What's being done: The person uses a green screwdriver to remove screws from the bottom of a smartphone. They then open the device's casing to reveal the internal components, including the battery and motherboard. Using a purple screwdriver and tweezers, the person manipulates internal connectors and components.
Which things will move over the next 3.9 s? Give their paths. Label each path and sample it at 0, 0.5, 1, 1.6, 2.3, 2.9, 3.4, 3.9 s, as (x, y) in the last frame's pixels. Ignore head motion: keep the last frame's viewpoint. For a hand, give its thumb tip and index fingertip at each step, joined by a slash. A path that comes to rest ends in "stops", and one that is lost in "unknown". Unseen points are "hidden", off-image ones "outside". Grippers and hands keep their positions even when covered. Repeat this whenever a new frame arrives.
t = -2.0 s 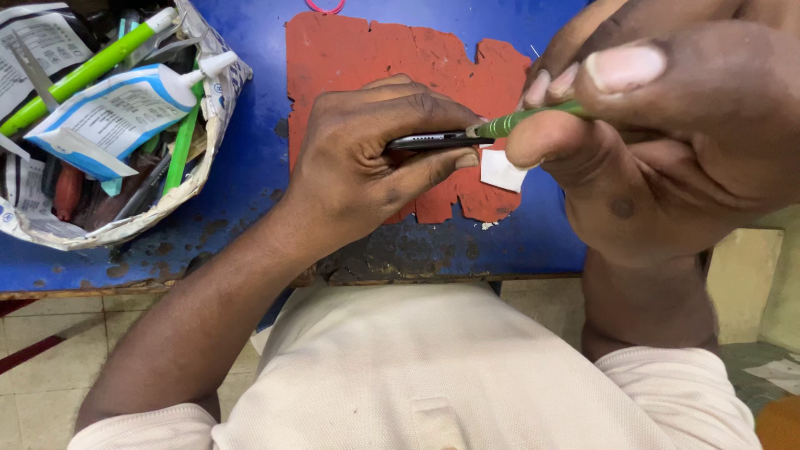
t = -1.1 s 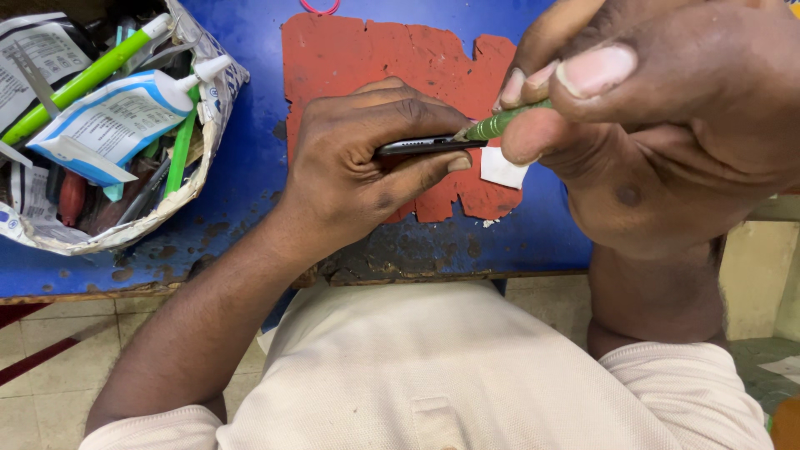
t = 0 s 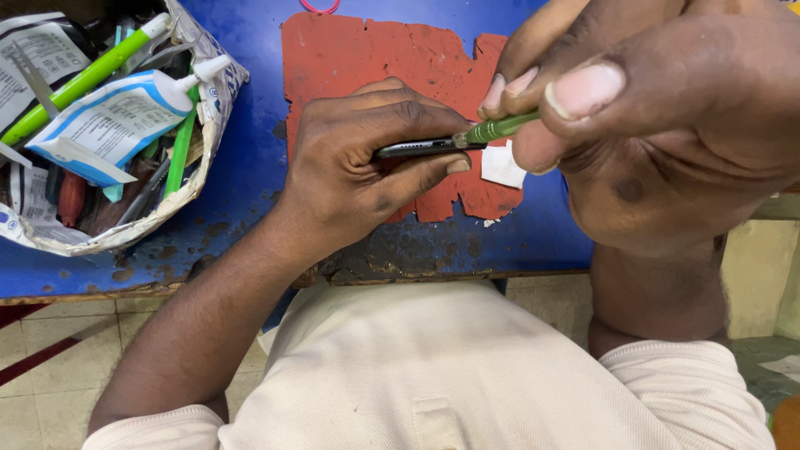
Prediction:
green precision screwdriver: (520, 120) (515, 126) (521, 121) (523, 119) (524, 110) (514, 114) (544, 95) (548, 82)
right hand: (538, 99)/(562, 96) (544, 98)/(560, 95) (535, 101)/(574, 90) (543, 97)/(573, 87) (536, 96)/(565, 90) (541, 90)/(568, 80) stops

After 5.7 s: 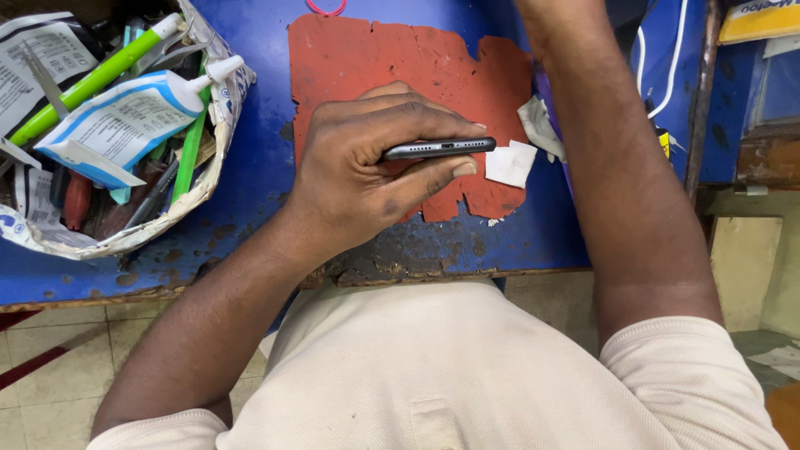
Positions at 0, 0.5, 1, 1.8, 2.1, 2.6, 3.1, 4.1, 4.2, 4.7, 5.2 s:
black smartphone: (440, 148) (438, 145) (441, 138) (429, 143) (429, 144) (428, 147) (428, 149) (429, 147) (429, 148) (421, 144) (423, 144)
green precision screwdriver: hidden hidden hidden (581, 76) (577, 76) (534, 129) (538, 126) (505, 140) (505, 141) (489, 128) (489, 134)
left hand: (470, 163)/(474, 132) (467, 162)/(472, 132) (462, 158)/(472, 117) (457, 166)/(464, 124) (456, 167)/(464, 125) (454, 167)/(460, 122) (453, 166)/(462, 125) (453, 163)/(463, 126) stops

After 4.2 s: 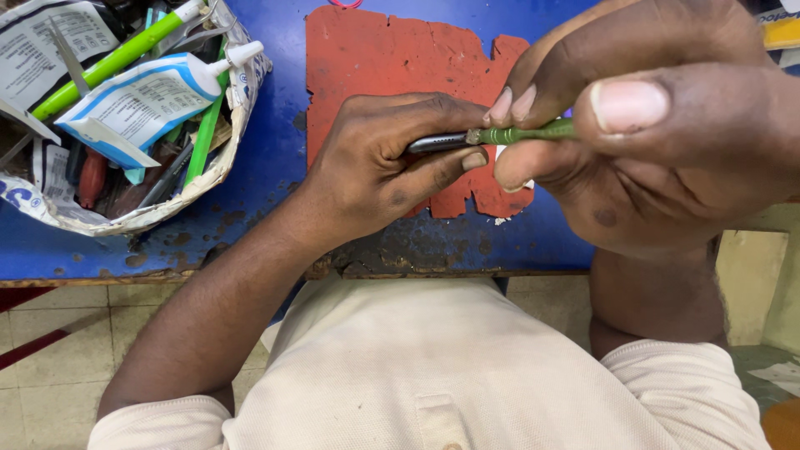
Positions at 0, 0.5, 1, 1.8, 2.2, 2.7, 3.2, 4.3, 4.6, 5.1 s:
green precision screwdriver: (544, 131) (527, 118) (527, 124) (535, 132) (532, 121) (523, 120) (515, 133) (526, 126) (490, 128) (474, 134)
right hand: (494, 169)/(572, 102) (500, 171)/(563, 103) (525, 162)/(568, 100) (531, 141)/(565, 135) (548, 134)/(576, 127) (548, 129)/(572, 113) (552, 136)/(566, 116) (567, 127)/(567, 103) (563, 134)/(560, 107) (568, 126)/(557, 101)

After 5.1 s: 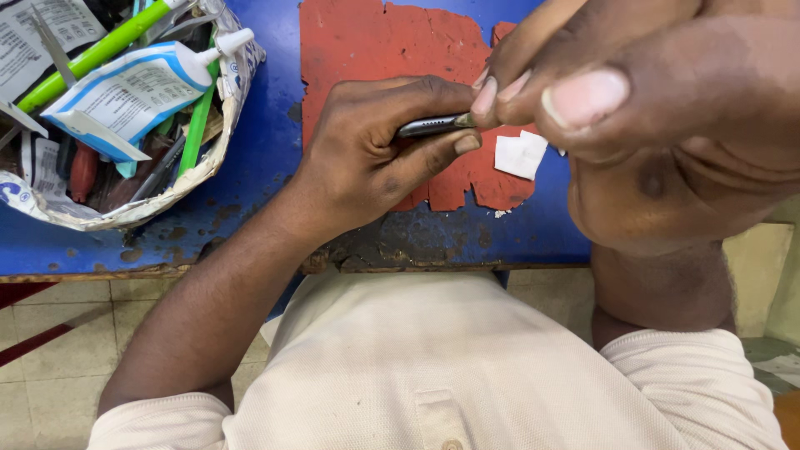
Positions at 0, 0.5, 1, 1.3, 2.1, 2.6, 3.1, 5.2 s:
black smartphone: (449, 122) (451, 121) (455, 122) (454, 122) (456, 121) (453, 121) (454, 117) (463, 104)
green precision screwdriver: (470, 120) (469, 114) (526, 96) (522, 98) (487, 112) (562, 99) (578, 80) hidden
left hand: (473, 138)/(475, 105) (474, 138)/(480, 102) (475, 137)/(480, 106) (473, 137)/(481, 104) (474, 138)/(482, 103) (474, 137)/(482, 103) (475, 135)/(480, 105) (471, 130)/(500, 78)
right hand: (565, 110)/(553, 84) (565, 103)/(547, 81) (572, 98)/(546, 78) (578, 92)/(544, 74) (593, 79)/(536, 70) (607, 81)/(524, 75) (550, 86)/(548, 80) unknown

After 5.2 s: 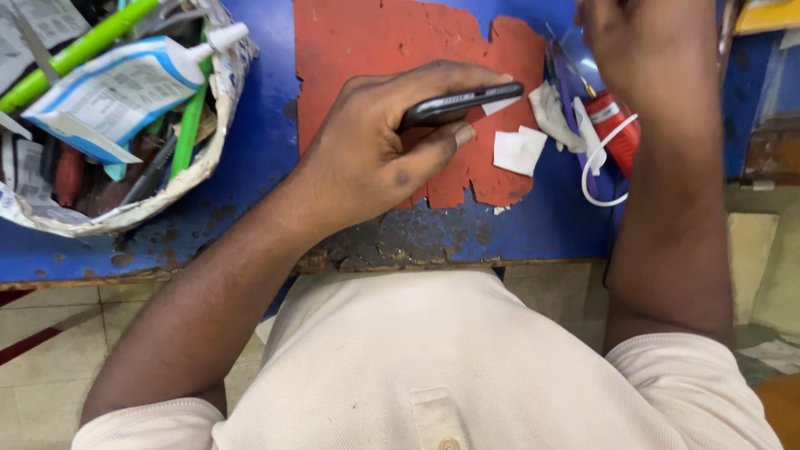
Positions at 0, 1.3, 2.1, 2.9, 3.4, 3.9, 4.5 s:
black smartphone: (462, 104) (481, 113) (472, 124) (465, 125) (460, 125) (459, 122) (468, 130)
left hand: (469, 131)/(499, 79) (463, 117)/(497, 88) (460, 128)/(491, 100) (463, 129)/(449, 109) (455, 120)/(445, 103) (470, 128)/(444, 104) (461, 133)/(454, 108)

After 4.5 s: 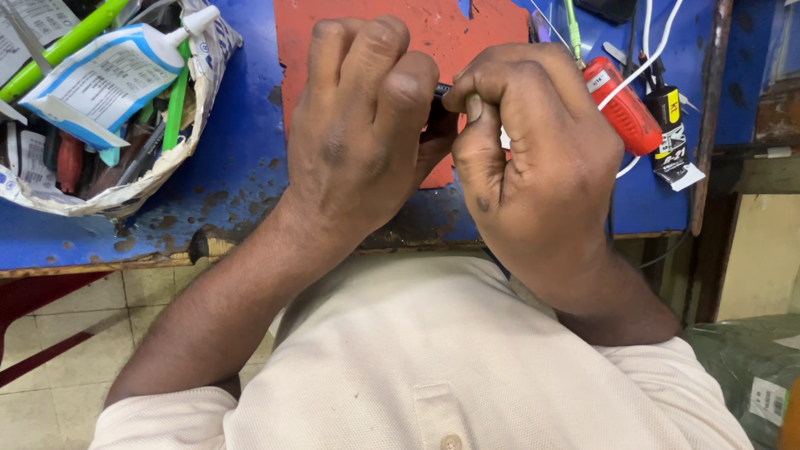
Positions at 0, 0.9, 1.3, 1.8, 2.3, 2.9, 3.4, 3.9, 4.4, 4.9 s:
black smartphone: (438, 100) (397, 87) (387, 95) (383, 100) (387, 101) (390, 102) (389, 103) (415, 107) (401, 91) (394, 87)
left hand: (438, 108)/(418, 76) (408, 110)/(418, 79) (412, 109)/(415, 90) (412, 119)/(420, 99) (415, 115)/(424, 104) (431, 112)/(430, 113) (428, 116)/(428, 114) (414, 109)/(415, 91) (390, 115)/(389, 79) (420, 89)/(384, 64)
right hand: (492, 103)/(473, 105) (469, 114)/(459, 107) (462, 115)/(456, 113) (470, 116)/(456, 118) (473, 119)/(456, 126) (476, 123)/(459, 125) (476, 122)/(458, 126) (486, 113)/(465, 108) (453, 152)/(434, 116) (416, 170)/(402, 147)

